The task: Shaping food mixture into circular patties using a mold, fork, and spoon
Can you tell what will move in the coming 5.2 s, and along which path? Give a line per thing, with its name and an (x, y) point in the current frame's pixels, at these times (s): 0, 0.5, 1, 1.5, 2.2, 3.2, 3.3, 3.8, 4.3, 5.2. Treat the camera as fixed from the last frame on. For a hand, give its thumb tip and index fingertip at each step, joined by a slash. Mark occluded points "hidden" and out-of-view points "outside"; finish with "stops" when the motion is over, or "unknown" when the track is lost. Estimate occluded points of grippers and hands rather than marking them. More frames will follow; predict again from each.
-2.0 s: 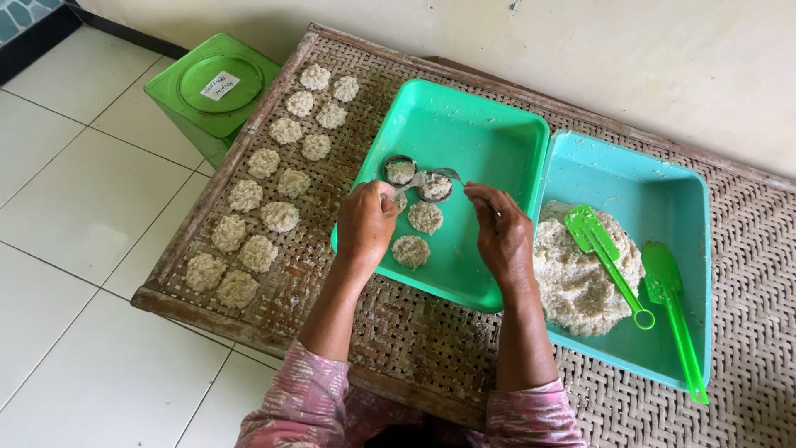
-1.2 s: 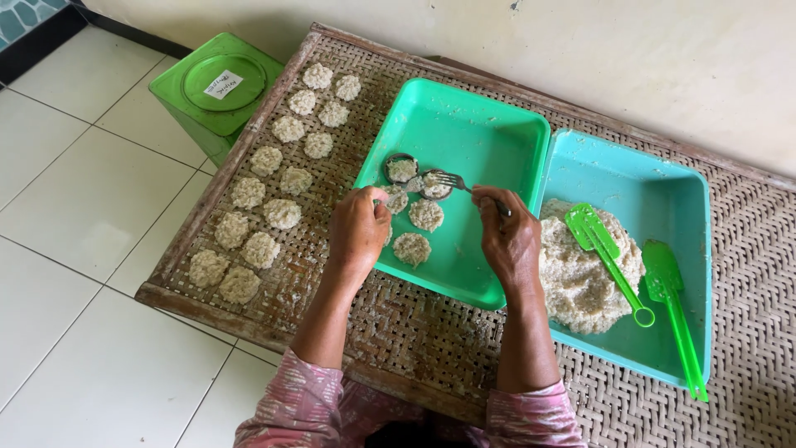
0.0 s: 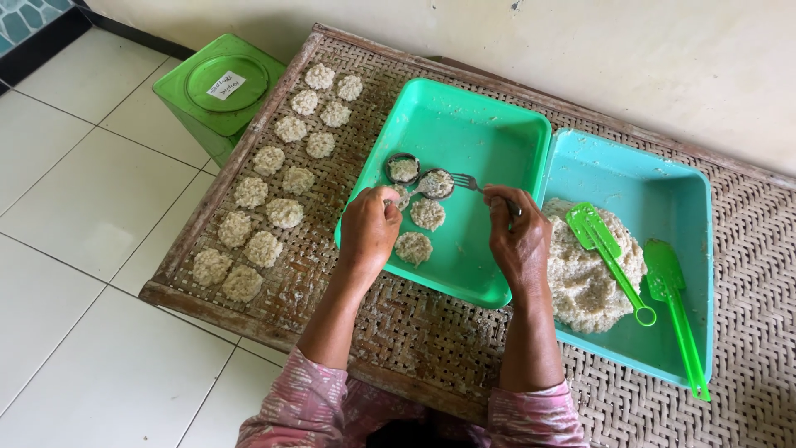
metal fork coated with mixture: (409, 194) (401, 189) (401, 187) (392, 191) (390, 196) (396, 191) (398, 193) (389, 189) (366, 183) (371, 182)
metal fork: (486, 193) (477, 185) (465, 187) (474, 185) (473, 196) (465, 190) (467, 194) (481, 192) (437, 176) (427, 166)
left hand: (393, 211)/(396, 201) (390, 204)/(393, 195) (390, 201)/(392, 194) (378, 203)/(384, 194) (376, 209)/(381, 200) (384, 206)/(387, 198) (385, 207)/(389, 200) (376, 201)/(382, 194) (352, 201)/(353, 193) (362, 194)/(365, 190)
right hand: (499, 198)/(487, 196) (487, 193)/(476, 189) (474, 199)/(463, 194) (486, 195)/(474, 191) (486, 204)/(474, 201) (476, 197)/(463, 193) (478, 201)/(466, 197) (494, 199)/(481, 194) (449, 179)/(436, 176) (436, 167)/(423, 164)

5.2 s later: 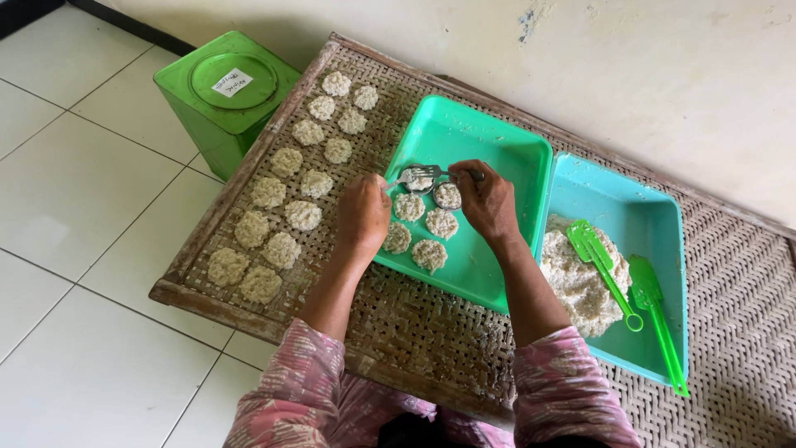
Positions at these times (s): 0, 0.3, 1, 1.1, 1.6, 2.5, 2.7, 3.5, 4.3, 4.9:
metal fork: (451, 173) (454, 174) (462, 184) (470, 178) (466, 185) (471, 184) (473, 180) (459, 174) (450, 176) (465, 178)
right hand: (459, 175)/(447, 171) (460, 176)/(448, 172) (472, 186)/(460, 184) (482, 182)/(468, 180) (477, 188)/(463, 183) (483, 183)/(469, 181) (486, 179)/(471, 178) (467, 179)/(455, 173) (458, 182)/(449, 178) (474, 184)/(460, 182)

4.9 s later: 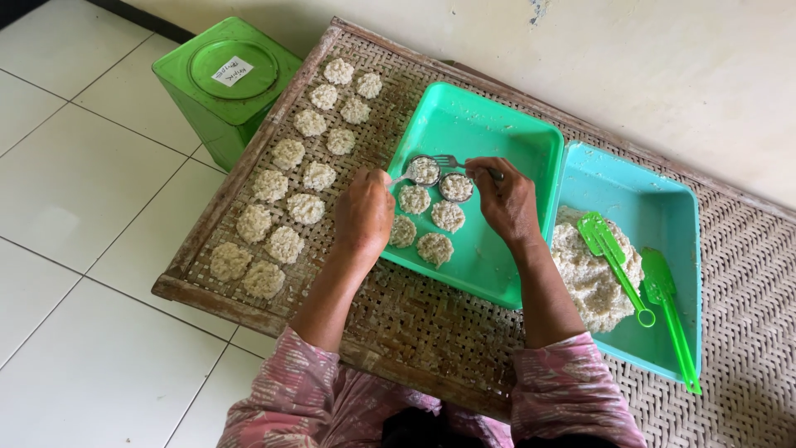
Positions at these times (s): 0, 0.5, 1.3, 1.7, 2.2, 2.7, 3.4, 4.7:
metal fork coated with mixture: (393, 183) (386, 175) (393, 180) (400, 182) (401, 185) (410, 187) (424, 190) (391, 185)
metal fork: (470, 165) (454, 173) (462, 158) (476, 167) (477, 173) (504, 170) (518, 184) (390, 220)
left hand: (384, 193)/(384, 190) (374, 186)/(377, 183) (381, 191)/(384, 187) (392, 192)/(391, 189) (390, 198)/(392, 196) (402, 201)/(405, 197) (410, 203)/(415, 198) (389, 214)/(390, 215)
right hand: (479, 172)/(464, 170) (468, 174)/(454, 171) (472, 161)/(459, 157) (488, 167)/(473, 166) (487, 174)/(474, 172) (515, 170)/(501, 169) (536, 185)/(521, 181) (491, 204)/(465, 188)

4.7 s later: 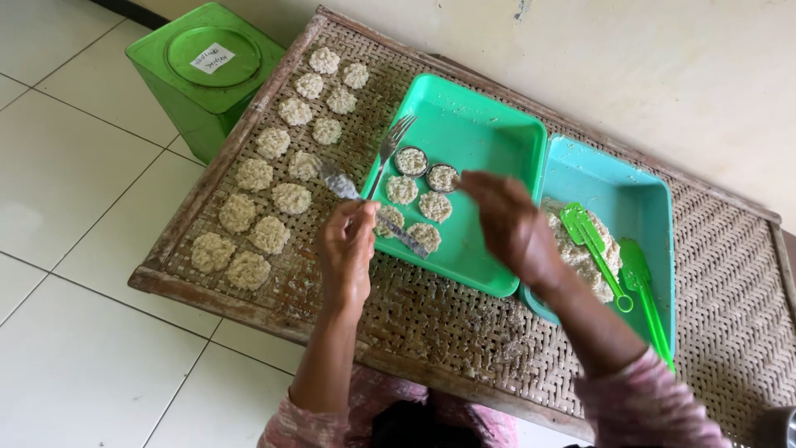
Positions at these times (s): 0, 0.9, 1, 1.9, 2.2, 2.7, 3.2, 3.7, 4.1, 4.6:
metal fork coated with mixture: (377, 180) (400, 240) (401, 241) (397, 242) (392, 237) (377, 228) (351, 233) (359, 239) (381, 247) (385, 249)
metal fork: (377, 217) (389, 268) (389, 268) (382, 275) (378, 271) (368, 261) (346, 263) (351, 268) (370, 280) (372, 280)
metal ring mold: (410, 162) (417, 158) (418, 159) (432, 131) (426, 134) (398, 185) stops
metal ring mold: (443, 178) (443, 178) (443, 178) (443, 178) (443, 178) (443, 178) (443, 178) (443, 178) (443, 178) (425, 236)
green plastic tray: (455, 184) (455, 184) (455, 184) (455, 184) (455, 184) (455, 184) (451, 194) (436, 236) stops
left hand: (375, 210)/(377, 211) (394, 272)/(389, 280) (394, 272)/(390, 282) (391, 280)/(391, 279) (386, 274)/(388, 273) (375, 263)/(376, 260) (353, 268)/(354, 263) (361, 271)/(361, 264) (382, 281)/(383, 276) (386, 282)/(386, 275)
right hand: (478, 199)/(453, 184) (441, 146)/(421, 144) (440, 147)/(423, 145) (447, 130)/(445, 121) (446, 123)/(441, 122) (434, 212)/(452, 213) (428, 287)/(435, 285) (419, 346)/(413, 331) (443, 248)/(419, 213) (439, 254)/(410, 214)

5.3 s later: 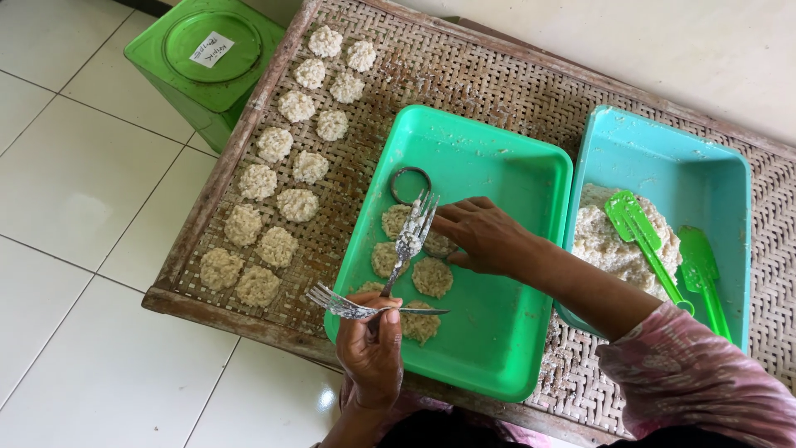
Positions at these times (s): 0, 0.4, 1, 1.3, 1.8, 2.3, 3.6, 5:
metal fork coated with mixture: (394, 273) (392, 273) (390, 271) (392, 270) (430, 288) (429, 285) (433, 287) (409, 273)
metal fork: (379, 310) (376, 309) (375, 308) (377, 308) (410, 322) (412, 320) (415, 321) (399, 302)
metal ring mold: (442, 240) (440, 214) (444, 200) stops
green spatula with ring-ended handle: (647, 248) (647, 248) (647, 248) (647, 248) (647, 248) (647, 248) (678, 318) (651, 262)
left hand: (395, 313)/(396, 305) (391, 311)/(392, 304) (390, 311)/(390, 303) (392, 312)/(391, 305) (424, 327)/(423, 323) (425, 327)/(422, 322) (429, 328)/(424, 322) (409, 311)/(406, 304)
right hand: (457, 261)/(423, 222) (451, 220)/(441, 215) (469, 206)/(459, 209) (477, 206)/(471, 193) (677, 300)/(680, 282) (690, 305)/(696, 290) (678, 326)/(669, 300) (649, 282)/(641, 247)

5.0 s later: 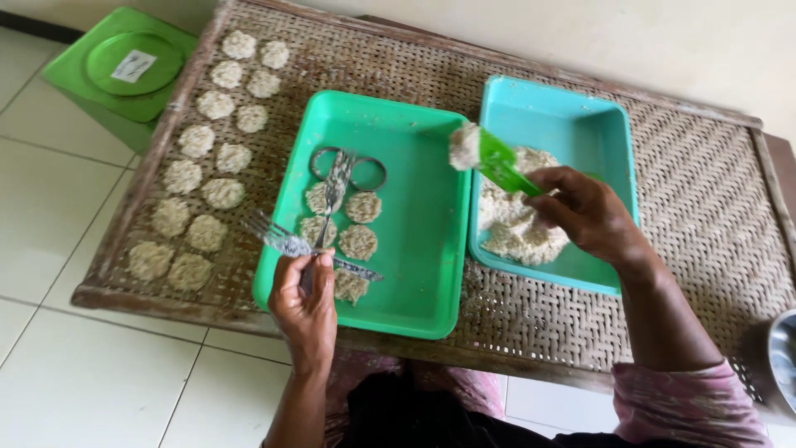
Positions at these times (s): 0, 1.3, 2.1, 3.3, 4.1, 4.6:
metal fork coated with mixture: (325, 228) (289, 189) (295, 187) (312, 185) (342, 198) (339, 200)
metal fork: (318, 255) (291, 208) (298, 201) (307, 206) (331, 219) (330, 220)
green spatula with ring-ended handle: (529, 188) (369, 160) (367, 155) (569, 201) (568, 262) (552, 257)
left hand: (328, 261)/(327, 257) (289, 206)/(293, 208) (301, 202)/(304, 208) (310, 210)/(306, 207) (336, 225)/(331, 225) (335, 228)/(332, 227)
right hand: (536, 208)/(526, 180) (385, 168)/(374, 158) (376, 160)/(366, 149) (587, 221)/(578, 194) (572, 268)/(564, 251) (552, 262)/(538, 248)

